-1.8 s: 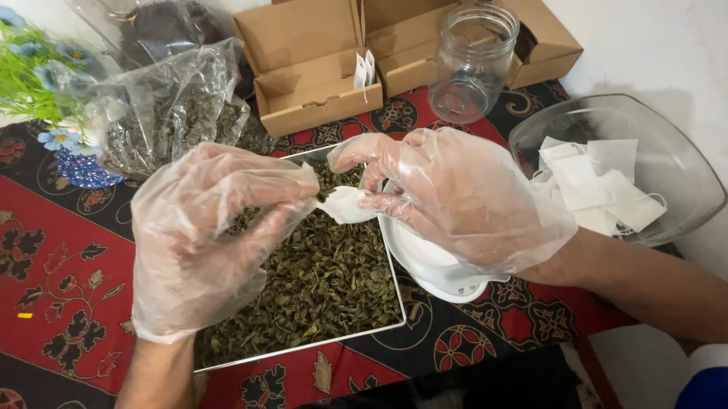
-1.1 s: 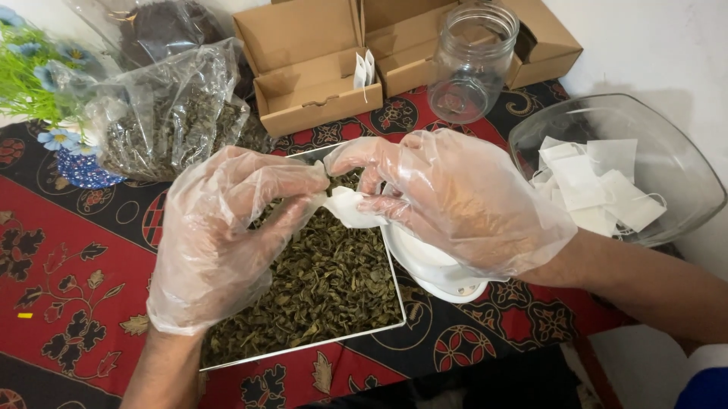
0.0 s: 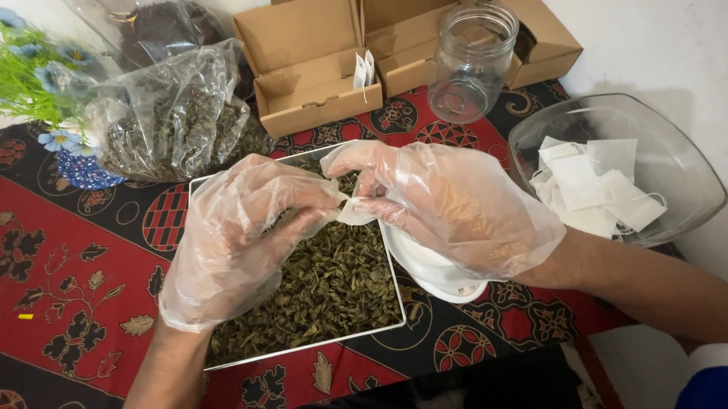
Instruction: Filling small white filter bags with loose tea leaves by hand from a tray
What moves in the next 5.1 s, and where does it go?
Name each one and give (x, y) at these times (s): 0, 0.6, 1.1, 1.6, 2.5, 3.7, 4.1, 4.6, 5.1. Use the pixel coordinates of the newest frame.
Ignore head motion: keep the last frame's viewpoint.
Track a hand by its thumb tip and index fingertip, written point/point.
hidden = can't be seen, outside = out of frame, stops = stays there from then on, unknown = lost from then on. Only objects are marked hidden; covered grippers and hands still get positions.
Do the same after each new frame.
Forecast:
left hand: (324, 204)/(326, 203) (328, 201)/(326, 198) (325, 200)/(329, 199) (335, 209)/(337, 209) (291, 247)/(285, 235) (296, 247)/(294, 242) (299, 221)/(299, 217) (298, 200)/(312, 191) (301, 191)/(306, 177)
right hand: (368, 201)/(335, 173) (369, 194)/(345, 172) (390, 190)/(360, 202) (414, 188)/(387, 192) (372, 189)/(340, 173) (372, 195)/(340, 178) (370, 197)/(340, 179) (370, 202)/(342, 175) (369, 201)/(335, 169)

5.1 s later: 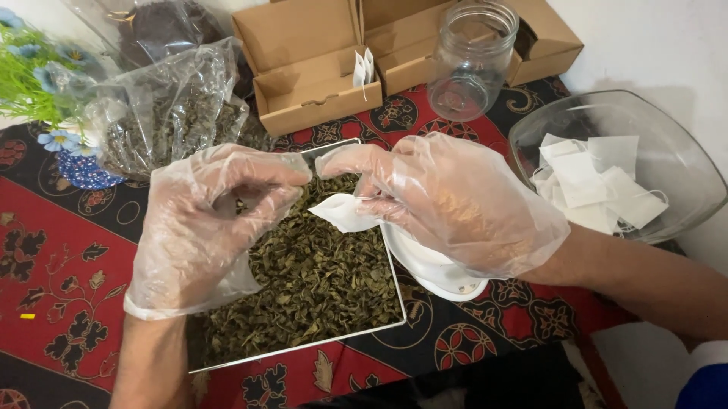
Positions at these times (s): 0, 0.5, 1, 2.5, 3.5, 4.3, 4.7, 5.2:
small white filter bag: (345, 212) (351, 215) (351, 214) (353, 211) (345, 216) (348, 216) (345, 205) (342, 198)
left hand: (297, 192)/(303, 178) (318, 204)/(321, 200) (316, 201)/(321, 200) (324, 218)/(341, 213) (313, 210)/(327, 191) (324, 218)/(324, 215) (311, 209)/(315, 181) (318, 202)/(323, 189)
right hand: (366, 201)/(331, 170) (360, 204)/(324, 150) (359, 204)/(327, 147) (369, 214)/(325, 142) (361, 213)/(323, 147) (368, 213)/(324, 150) (364, 200)/(335, 133) (369, 187)/(347, 171)

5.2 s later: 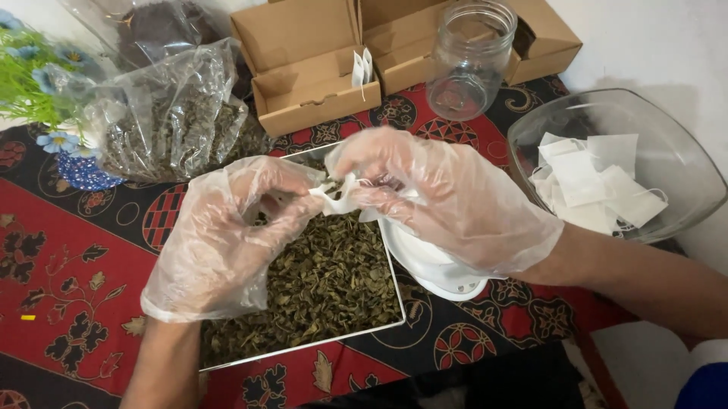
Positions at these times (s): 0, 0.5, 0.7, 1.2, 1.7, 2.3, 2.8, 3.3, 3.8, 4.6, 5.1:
small white filter bag: (338, 198) (341, 200) (340, 203) (343, 204) (336, 213) (345, 212) (344, 217) (342, 203) (337, 193) (331, 205) (331, 206)
left hand: (314, 202)/(319, 189) (321, 205)/(323, 194) (321, 207)/(324, 198) (318, 202)/(322, 199) (314, 203)/(322, 201) (320, 211)/(331, 205) (321, 211)/(327, 206) (330, 217)/(335, 207) (290, 194)/(307, 190) (327, 243)/(321, 228) (316, 233)/(304, 233)
right hand: (364, 186)/(342, 171) (369, 177)/(336, 170) (363, 196)/(337, 186) (360, 194)/(344, 184) (371, 207)/(353, 197) (401, 203)/(361, 201) (387, 201)/(372, 199) (364, 203)/(343, 178) (375, 189)/(366, 184) (360, 206)/(367, 208) (366, 204)/(360, 199)

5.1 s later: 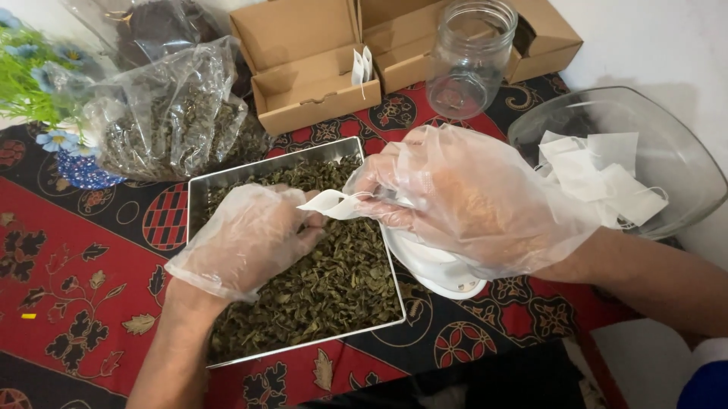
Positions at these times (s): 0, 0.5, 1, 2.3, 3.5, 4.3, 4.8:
small white filter bag: (333, 204) (336, 200) (345, 210) (348, 206) (345, 185) (341, 193) (342, 194)
left hand: (317, 232)/(306, 232) (274, 193)/(275, 179) (315, 208)/(317, 198) (312, 194)/(316, 190) (314, 196)/(321, 183) (326, 235)/(326, 228) (313, 219)/(313, 221)
right hand: (368, 203)/(362, 198) (373, 197)/(360, 196) (371, 204)/(358, 202) (383, 204)/(374, 194) (375, 182)/(360, 168) (367, 187)/(359, 178) (365, 184)/(362, 177)

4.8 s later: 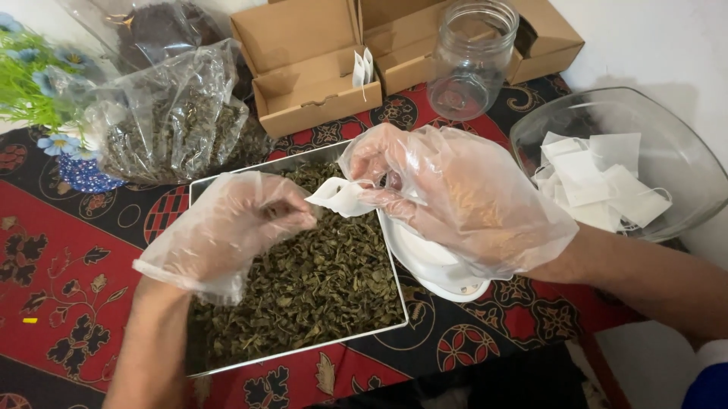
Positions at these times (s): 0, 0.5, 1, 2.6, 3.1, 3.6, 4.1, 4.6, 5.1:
left hand: (312, 222)/(312, 225) (282, 185)/(286, 187) (311, 199)/(315, 193) (319, 203)/(327, 201) (317, 202)/(325, 203) (320, 201)/(327, 200) (311, 197)/(316, 193) (281, 183)/(300, 181) (291, 221)/(292, 217)
right hand: (364, 188)/(360, 181) (361, 194)/(356, 186) (364, 202)/(356, 188) (405, 198)/(354, 201) (384, 206)/(360, 212) (384, 206)/(342, 202) (362, 187)/(340, 169) (370, 197)/(365, 180) (369, 204)/(364, 195)

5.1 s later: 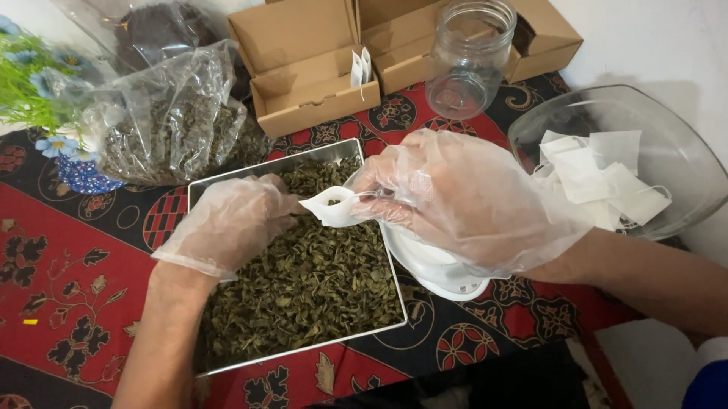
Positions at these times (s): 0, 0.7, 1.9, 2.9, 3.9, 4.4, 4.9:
small white filter bag: (334, 207) (335, 210) (337, 210) (346, 219) (334, 213) (340, 224) (332, 206)
left hand: (290, 222)/(291, 218) (292, 228)/(294, 216) (285, 194)/(292, 190) (315, 218)/(315, 205) (316, 211)/(319, 206) (323, 217)/(325, 213) (310, 208)/(313, 206)
right hand: (367, 206)/(363, 196) (367, 208)/(362, 199) (366, 207)/(364, 200) (356, 213)/(367, 217) (359, 201)/(338, 192) (401, 196)/(352, 203) (357, 206)/(346, 181)

